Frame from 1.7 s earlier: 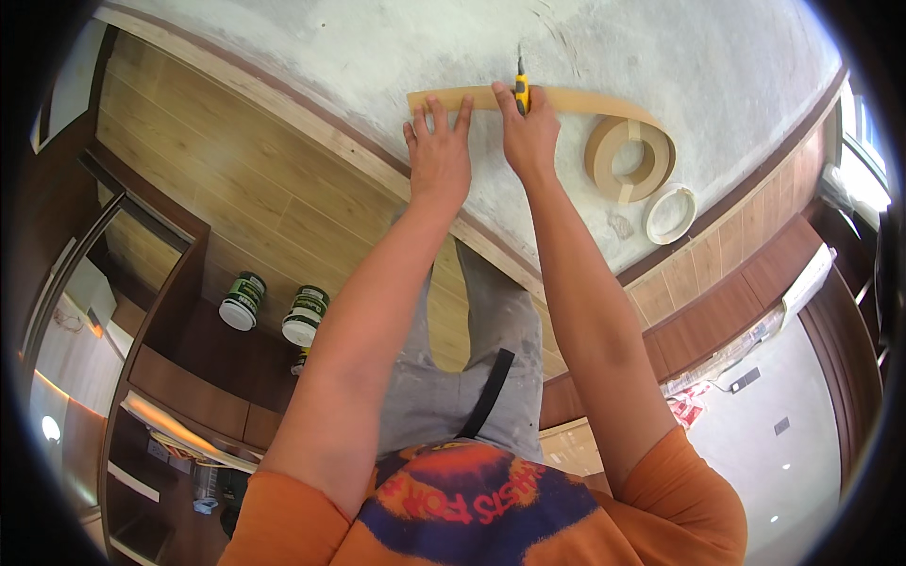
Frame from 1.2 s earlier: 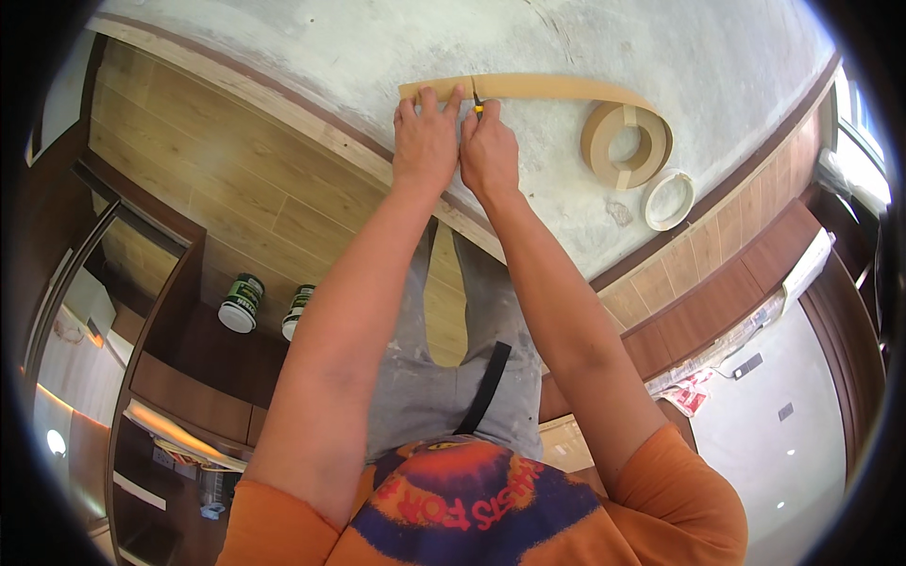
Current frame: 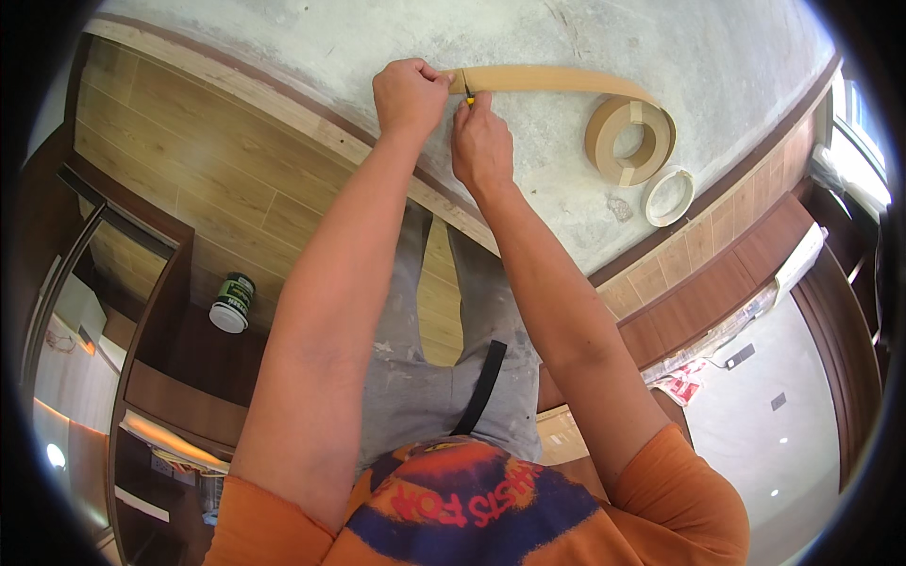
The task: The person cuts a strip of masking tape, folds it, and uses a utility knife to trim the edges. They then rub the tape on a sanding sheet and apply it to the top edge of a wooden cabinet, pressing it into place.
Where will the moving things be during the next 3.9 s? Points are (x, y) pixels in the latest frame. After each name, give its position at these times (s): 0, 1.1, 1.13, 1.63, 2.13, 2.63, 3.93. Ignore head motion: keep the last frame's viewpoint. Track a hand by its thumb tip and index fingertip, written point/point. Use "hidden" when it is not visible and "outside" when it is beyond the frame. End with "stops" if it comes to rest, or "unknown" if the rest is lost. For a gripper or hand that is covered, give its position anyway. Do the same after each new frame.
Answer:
yellow and black utility knife: (470, 99) (467, 104) (467, 105) (466, 102) (484, 129) (511, 163) (511, 163)
tan edge banding roll: (630, 140) (630, 140) (630, 140) (630, 140) (630, 140) (630, 140) (657, 154)
left hand: (448, 77)/(437, 86) (449, 81)/(439, 89) (449, 80)/(439, 89) (449, 77)/(438, 86) (450, 77)/(434, 85) (447, 98)/(435, 70) (681, 207)/(672, 145)
right hand: (463, 106)/(475, 109) (461, 109)/(473, 115) (461, 108)/(473, 114) (459, 109)/(470, 115) (475, 134)/(485, 134) (507, 147)/(527, 115) (712, 160)/(721, 123)

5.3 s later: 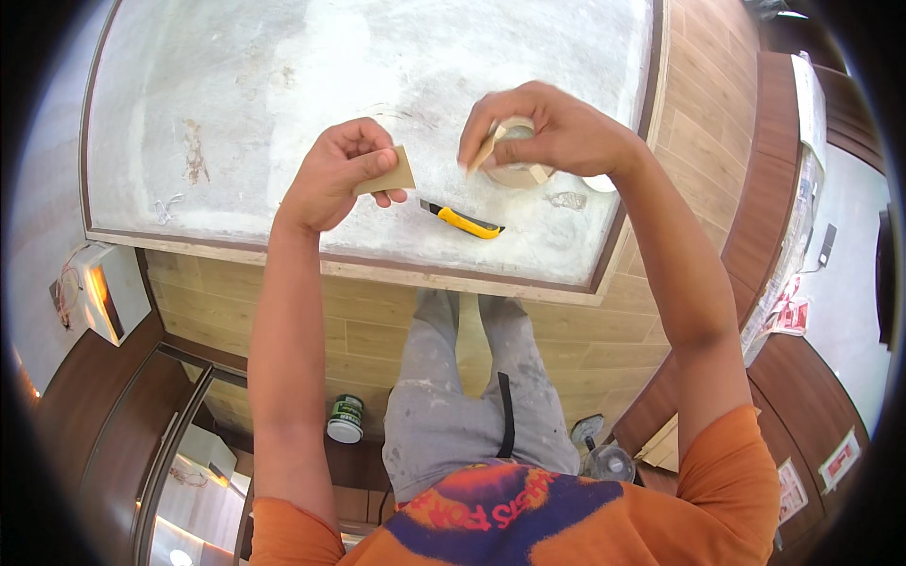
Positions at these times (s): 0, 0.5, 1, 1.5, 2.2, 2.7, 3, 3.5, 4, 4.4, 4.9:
yellow and black utility knife: (464, 221) (464, 221) (464, 221) (464, 221) (503, 241) (517, 281) (477, 427) (511, 538) outside outside (452, 559)
white masking tape roll: (600, 178) (600, 178) (601, 160) (540, 145) (514, 146) stops
short tan strip of edge banding: (385, 173) (381, 192) (454, 163) (426, 237) outside hidden hidden outside outside outside outside
left hand: (405, 146)/(395, 151) (382, 195)/(374, 192) (472, 174)/(447, 156) (444, 241)/(433, 231) outside unknown
right hand: (480, 165)/(468, 160) (480, 155)/(453, 141) (594, 182)/(615, 166) (530, 189)/(534, 178) (524, 260)/(528, 241) (544, 299)/(536, 281) (496, 426)/(499, 421) (508, 543)/(526, 523) outside outside (457, 555)/(443, 546)

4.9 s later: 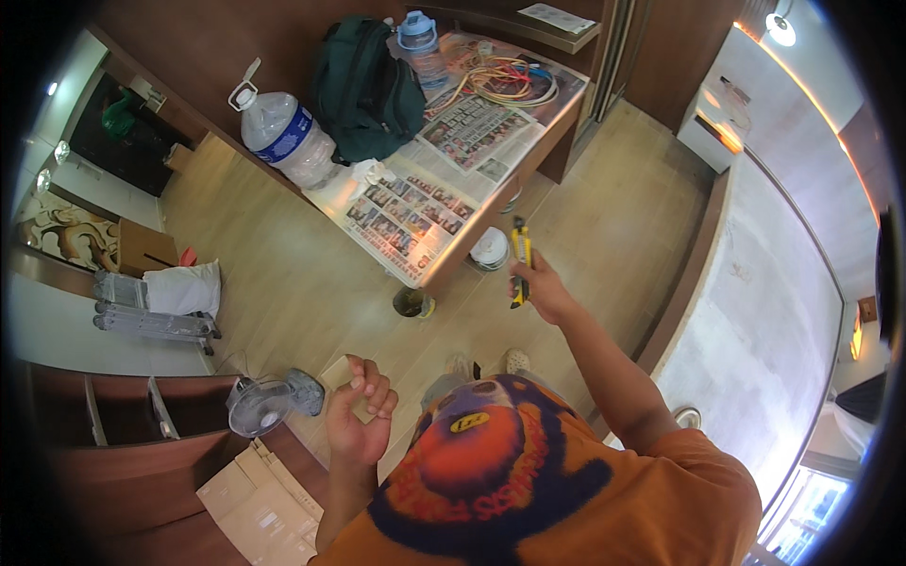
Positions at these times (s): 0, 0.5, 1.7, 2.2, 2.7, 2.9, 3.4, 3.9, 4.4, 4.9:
yellow and black utility knife: (520, 262) (393, 213) hidden hidden (398, 212) stops
tan edge banding roll: (687, 420) (687, 420) (687, 420) (672, 435) (625, 314) (506, 208) (432, 171) stops
white masking tape roll: (688, 420) (688, 420) (688, 420) (674, 435) (635, 311) (524, 203) (429, 168) stops
short tan strip of edge banding: (348, 386) (313, 306) hidden hidden hidden hidden (378, 395) (586, 265) (773, 388) (770, 363)
left hand: (357, 381)/(356, 373) (324, 300)/(324, 299) (521, 374)/(511, 376) (510, 397)/(502, 412) (462, 422)/(460, 436) (436, 431)/(437, 443) (383, 397)/(387, 384) (568, 274)/(577, 198) (758, 375)/(762, 369) (771, 339)/(771, 335)
right hand: (507, 265)/(508, 251) (401, 237)/(405, 212) (659, 424)/(669, 437) (656, 427)/(667, 432) (610, 344)/(620, 323) (518, 250)/(521, 228) (433, 203)/(429, 174) (596, 277)/(601, 252) (789, 412)/(778, 400) (778, 423)/(820, 392)

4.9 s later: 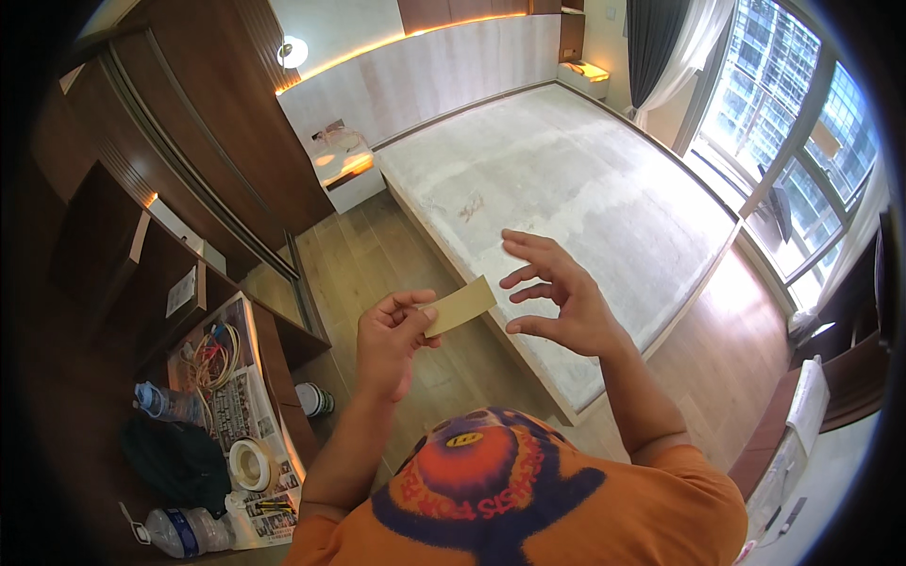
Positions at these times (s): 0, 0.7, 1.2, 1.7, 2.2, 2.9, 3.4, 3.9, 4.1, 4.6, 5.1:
short tan strip of edge banding: (457, 307) (434, 292) (419, 313) (419, 330) (441, 317) (454, 309) (419, 325) (412, 316) (411, 321) (415, 339) (418, 339)
left hand: (427, 307)/(430, 299) (416, 305)/(408, 301) (402, 315)/(401, 309) (399, 333)/(413, 316) (429, 328)/(431, 299) (440, 335)/(435, 303) (399, 323)/(411, 303) (387, 329)/(392, 311) (394, 332)/(396, 316) (408, 342)/(407, 328) (417, 352)/(419, 349)
right hand: (511, 326)/(505, 251) (446, 286)/(456, 286) (436, 297)/(436, 301) (437, 331)/(432, 335) (457, 319)/(454, 313) (465, 312)/(463, 310) (443, 329)/(435, 320) (451, 330)/(444, 285) (443, 333)/(433, 288) (420, 340)/(419, 322) (435, 330)/(419, 321)

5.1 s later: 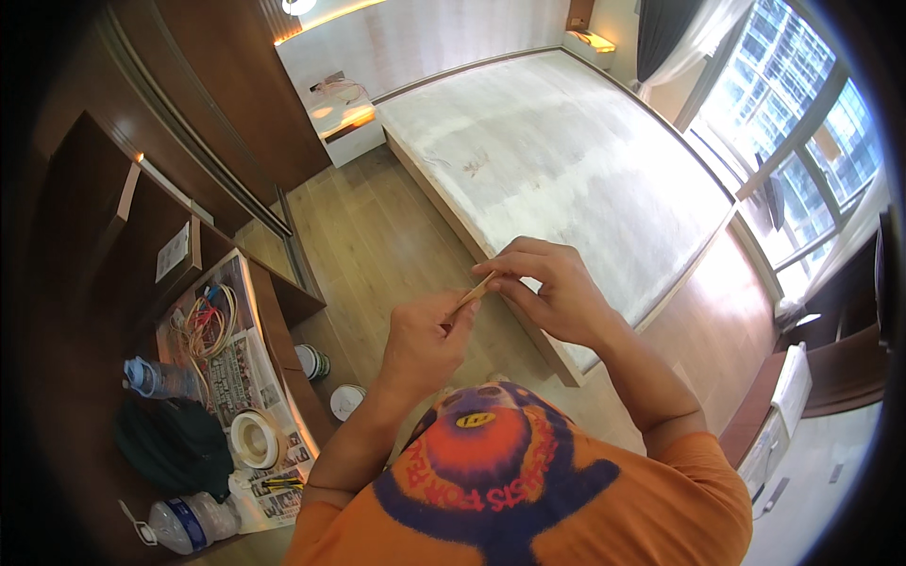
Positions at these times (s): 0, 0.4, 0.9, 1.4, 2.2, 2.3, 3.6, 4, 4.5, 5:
short tan strip of edge banding: (477, 290) (491, 277) (483, 292) (470, 291) (479, 263) (479, 256) (430, 299) (344, 407) (289, 538) (285, 551)
left hand: (474, 305)/(474, 302) (495, 297)/(491, 296) (472, 312)/(474, 298) (450, 308)/(461, 285) (466, 280)/(462, 267) (469, 277)/(464, 264) (417, 325)/(409, 309) (339, 409)/(339, 403) (283, 535)/(279, 526) (281, 543)/(282, 542)
right hand: (499, 281)/(483, 270) (503, 271)/(495, 251) (509, 278)/(495, 271) (511, 286)/(507, 237) (489, 265)/(494, 251) (490, 262)/(495, 249) (443, 319)/(428, 283) (390, 428)/(378, 389) (310, 463)/(306, 451) (303, 487)/(288, 471)

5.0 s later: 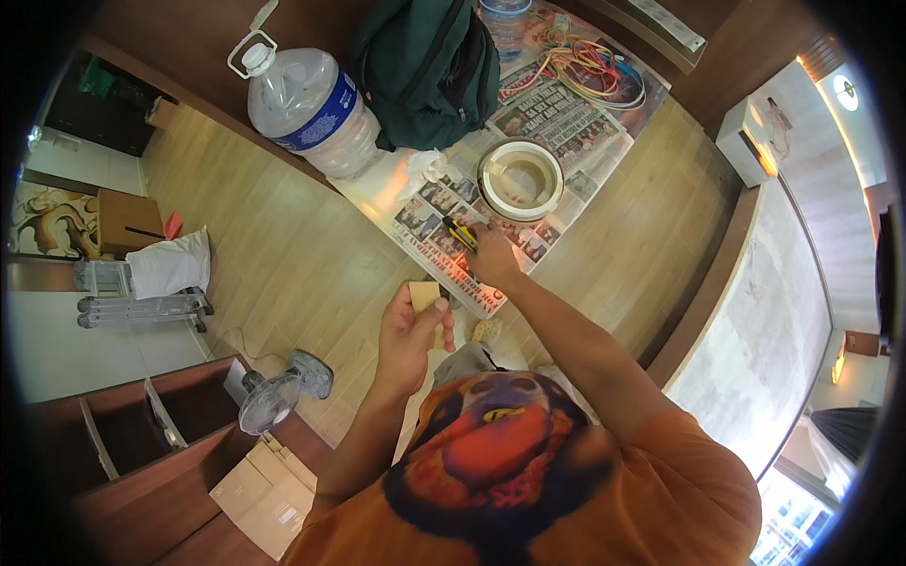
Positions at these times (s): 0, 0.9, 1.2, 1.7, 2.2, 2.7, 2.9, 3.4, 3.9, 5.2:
yellow and black utility knife: (463, 235) (750, 462) (759, 481) (782, 466) (784, 453) (776, 459) (773, 458) (779, 480) (774, 466) (782, 451)
short tan strip of edge banding: (426, 307) (761, 424) (773, 443) (792, 431) (791, 421) (785, 429) (784, 429) (766, 457) (784, 400) (787, 414)
left hand: (442, 299)/(438, 295) (765, 434)/(762, 423) (776, 451)/(773, 444) (798, 424)/(788, 434) (796, 415)/(787, 426) (789, 424)/(779, 434) (789, 424)/(777, 433) (774, 448)/(766, 448) (801, 384)/(789, 405) (793, 417)/(782, 422)
right hand: (468, 251)/(477, 223) (745, 470)/(731, 450) (748, 482)/(752, 465) (775, 458)/(784, 443) (777, 443)/(784, 431) (769, 449)/(776, 437) (765, 446)/(774, 438) (778, 466)/(772, 462) (772, 460)/(765, 450) (774, 442)/(781, 430)

